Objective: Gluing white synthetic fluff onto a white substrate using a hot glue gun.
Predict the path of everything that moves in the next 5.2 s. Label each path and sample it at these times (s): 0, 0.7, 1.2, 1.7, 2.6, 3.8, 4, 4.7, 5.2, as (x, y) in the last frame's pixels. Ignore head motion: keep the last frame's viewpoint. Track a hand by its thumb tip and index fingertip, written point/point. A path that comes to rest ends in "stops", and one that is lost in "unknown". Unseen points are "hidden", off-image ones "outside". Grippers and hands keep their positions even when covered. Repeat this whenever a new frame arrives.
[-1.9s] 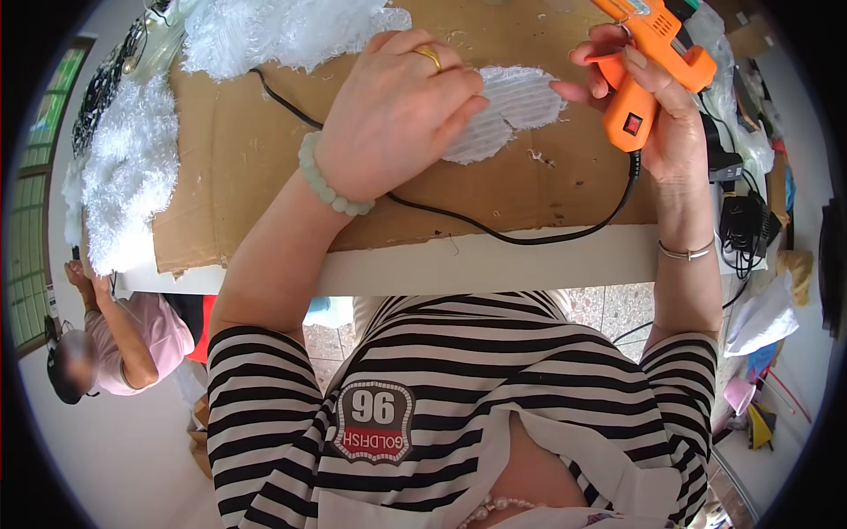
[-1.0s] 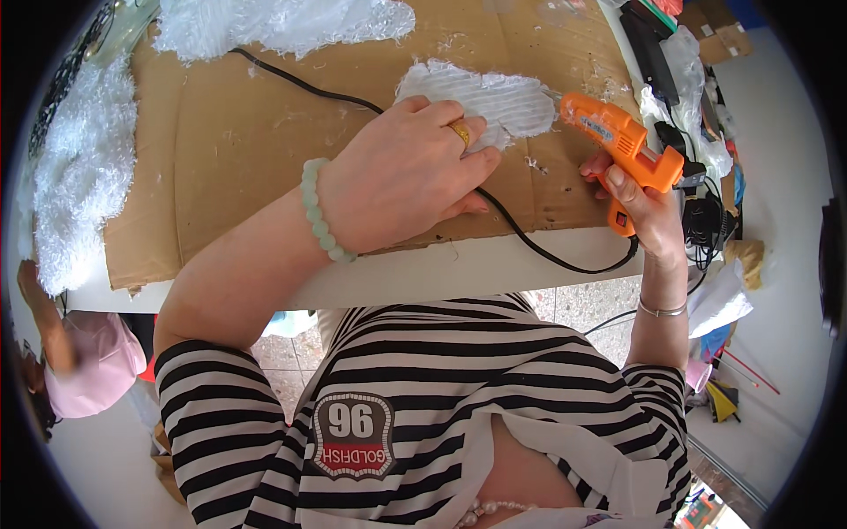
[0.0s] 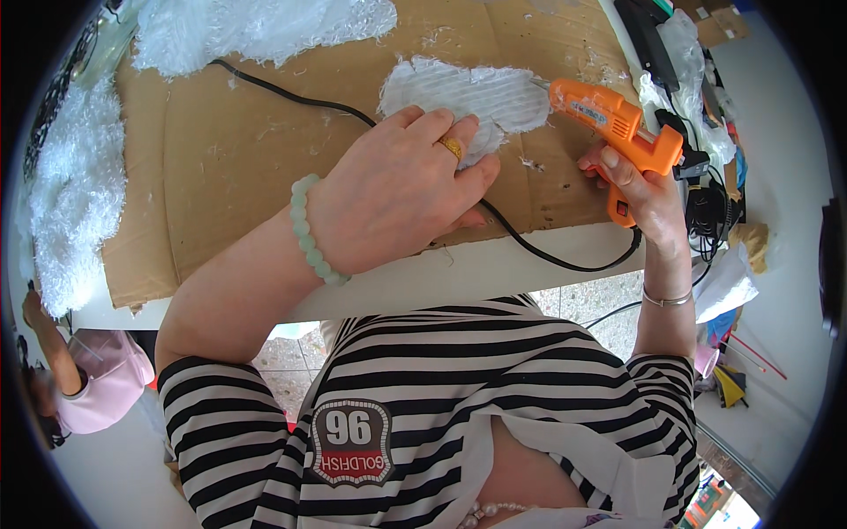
orange hot glue gun: (622, 128) (614, 123) (598, 116) (579, 107) (616, 118) (539, 85) (533, 81) (535, 89) (542, 85)
white fluffy fabric piece: (467, 101) (466, 98) (466, 95) (459, 94) (471, 95) (447, 99) stops
left hand: (457, 217)/(482, 165) (457, 218)/(480, 165) (463, 217)/(485, 160) (475, 213)/(473, 165) (462, 221)/(479, 165) (462, 223)/(470, 173) (465, 226)/(469, 175) (465, 226)/(465, 177) (464, 227)/(459, 179)
right hand: (607, 149)/(592, 151) (592, 146)/(588, 145) (575, 146)/(574, 134) (557, 144)/(560, 131) (594, 145)/(595, 127) (517, 121)/(518, 92) (512, 117)/(515, 94) (519, 132)/(513, 105) (523, 128)/(522, 105)

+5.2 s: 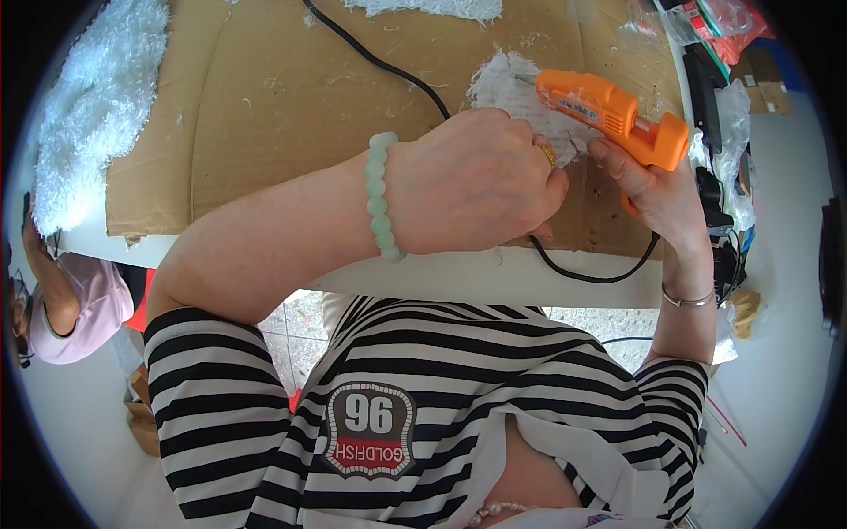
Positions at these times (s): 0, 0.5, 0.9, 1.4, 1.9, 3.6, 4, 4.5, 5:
orange hot glue gun: (618, 116) (667, 153) (680, 158) (662, 138) (659, 141) (657, 140) (692, 160) (686, 156) (682, 153)
white fluffy fabric piece: (523, 98) (540, 104) (541, 102) (533, 111) (531, 112) (552, 122) (554, 122) (573, 131) (579, 131)
left hand: (516, 227)/(523, 179) (532, 218)/(520, 178) (539, 210)/(530, 173) (487, 21)/(479, 17) (504, 54)/(498, 51) (491, 71)/(527, 74) (530, 64)/(556, 62) (557, 115)/(592, 109) (584, 101)/(614, 104)
right hand: (593, 149)/(592, 128) (654, 170)/(636, 159) (683, 156)/(649, 154) (667, 133)/(632, 132) (662, 135)/(629, 133) (657, 135)/(625, 133) (697, 156)/(670, 135) (686, 150)/(660, 139) (678, 149)/(655, 138)

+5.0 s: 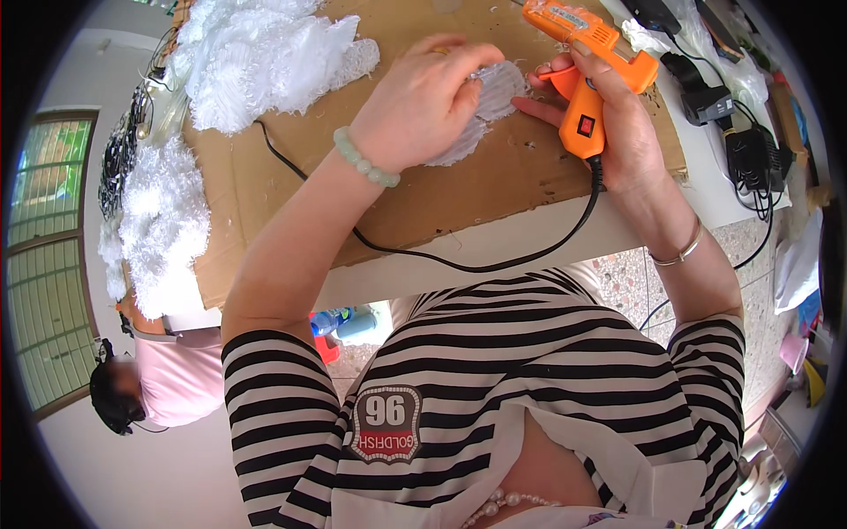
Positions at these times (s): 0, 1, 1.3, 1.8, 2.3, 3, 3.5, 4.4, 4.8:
orange hot glue gun: (594, 53) (592, 56) (585, 60) (495, 89) (493, 76) (490, 91) (498, 105) (520, 111) (479, 86)
white fluffy fabric piece: (487, 103) (447, 115) (447, 115) (446, 124) (447, 122) (454, 119) (442, 117) (445, 105) (452, 117)
left hand: (467, 78)/(491, 61) (380, 75)/(412, 55) (333, 70)/(329, 56) (375, 114)/(366, 112) (377, 111)/(372, 115) (379, 101)/(375, 104) (373, 110)/(371, 111) stops
right hand: (586, 52)/(558, 60) (585, 53)/(556, 57) (578, 77)/(544, 72) (482, 124)/(482, 107) (477, 112)/(487, 97) (480, 131)/(494, 123) (490, 145)/(506, 138) (511, 154)/(522, 145) (468, 122)/(484, 123)

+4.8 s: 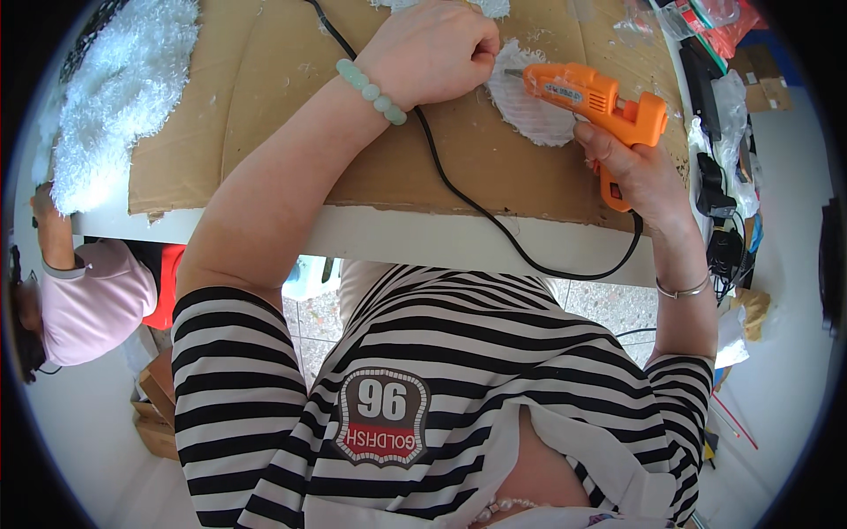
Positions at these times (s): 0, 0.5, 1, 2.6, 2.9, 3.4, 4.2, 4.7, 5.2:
orange hot glue gun: (603, 103) (659, 97) (644, 84) (618, 90) (615, 86) (614, 86) (628, 91) stops
white fluffy fabric piece: (543, 106) (548, 98) (543, 103) (542, 104) (545, 107) (545, 105) (588, 121) (554, 112) (547, 106)
left hand: (482, 52)/(476, 52) (489, 53)/(487, 54) (488, 75)/(484, 75) (483, 78)/(471, 72) (505, 73)/(492, 65) (474, 76)/(465, 69) (524, 183)/(560, 175) (502, 71)/(523, 48) (516, 64)/(528, 40)
right hand: (583, 126)/(579, 131) (657, 100)/(626, 119) (643, 86)/(611, 88) (608, 88)/(578, 74) (603, 84)/(573, 66) (599, 84)/(570, 67) (608, 69)/(588, 54) (605, 75)/(588, 61) (616, 78)/(599, 68)

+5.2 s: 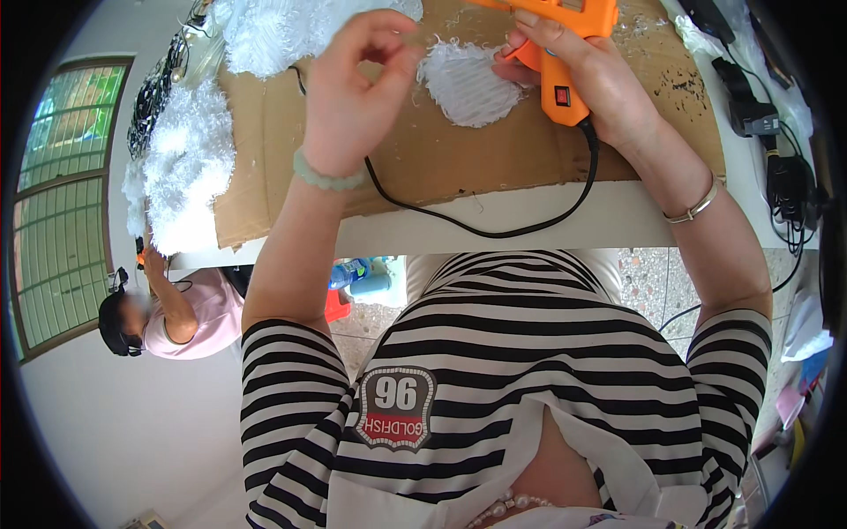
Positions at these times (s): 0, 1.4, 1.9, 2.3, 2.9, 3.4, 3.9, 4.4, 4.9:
orange hot glue gun: (556, 21) (628, 104) (619, 112) (613, 117) (579, 107) (560, 97) (641, 93) (608, 14) (589, 18)
white fluffy fabric piece: (476, 81) (490, 80) (491, 80) (481, 80) (478, 77) (474, 73) (484, 79) (485, 72) (496, 69)
left hand: (425, 60)/(419, 35) (455, 80)/(465, 62) (453, 74)/(462, 64) (447, 76)/(452, 66) (437, 60)/(444, 54) (431, 59)/(443, 51) (436, 60)/(447, 50) (460, 114)/(450, 98) (472, 106)/(469, 106)
right hand: (528, 16)/(513, 17) (603, 136)/(609, 122) (594, 144)/(602, 134) (589, 152)/(599, 143) (557, 147)/(563, 129) (541, 135)/(558, 131) (635, 120)/(622, 124) (583, 5)/(561, 18) (565, 8)/(549, 29)

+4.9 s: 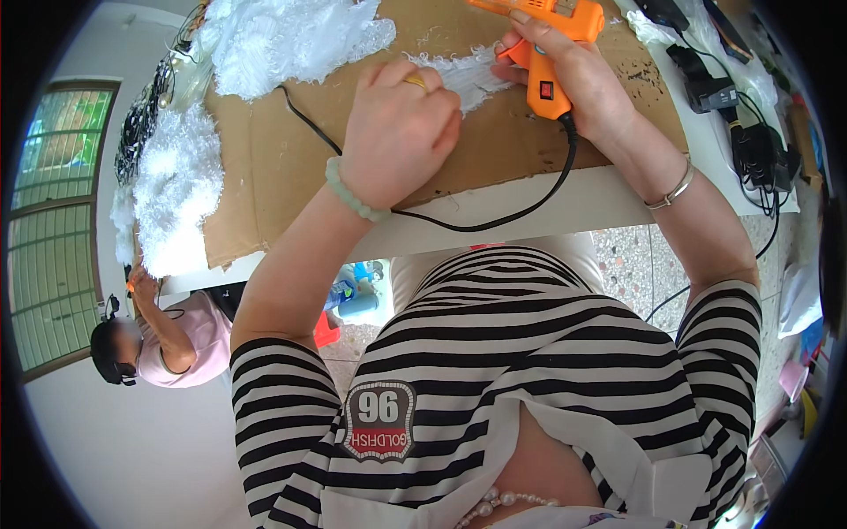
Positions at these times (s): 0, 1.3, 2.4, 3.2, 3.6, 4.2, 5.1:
orange hot glue gun: (547, 24) (535, 34) (529, 35) (528, 37) (527, 35) stops
white fluffy fabric piece: (466, 79) (467, 69) (444, 73) stops
left hand: (445, 116)/(443, 116) (448, 86)/(445, 72) (364, 94)/(362, 82) (419, 84)/(415, 83) (394, 91)/(398, 82) (382, 69)/(392, 49) (336, 16)/(338, 7)
right hand: (525, 17)/(511, 39) (506, 36)/(487, 36) (504, 40)/(488, 42) (512, 39)/(493, 41) (503, 40)/(486, 41) (501, 40)/(480, 41) (510, 33)/(490, 45)

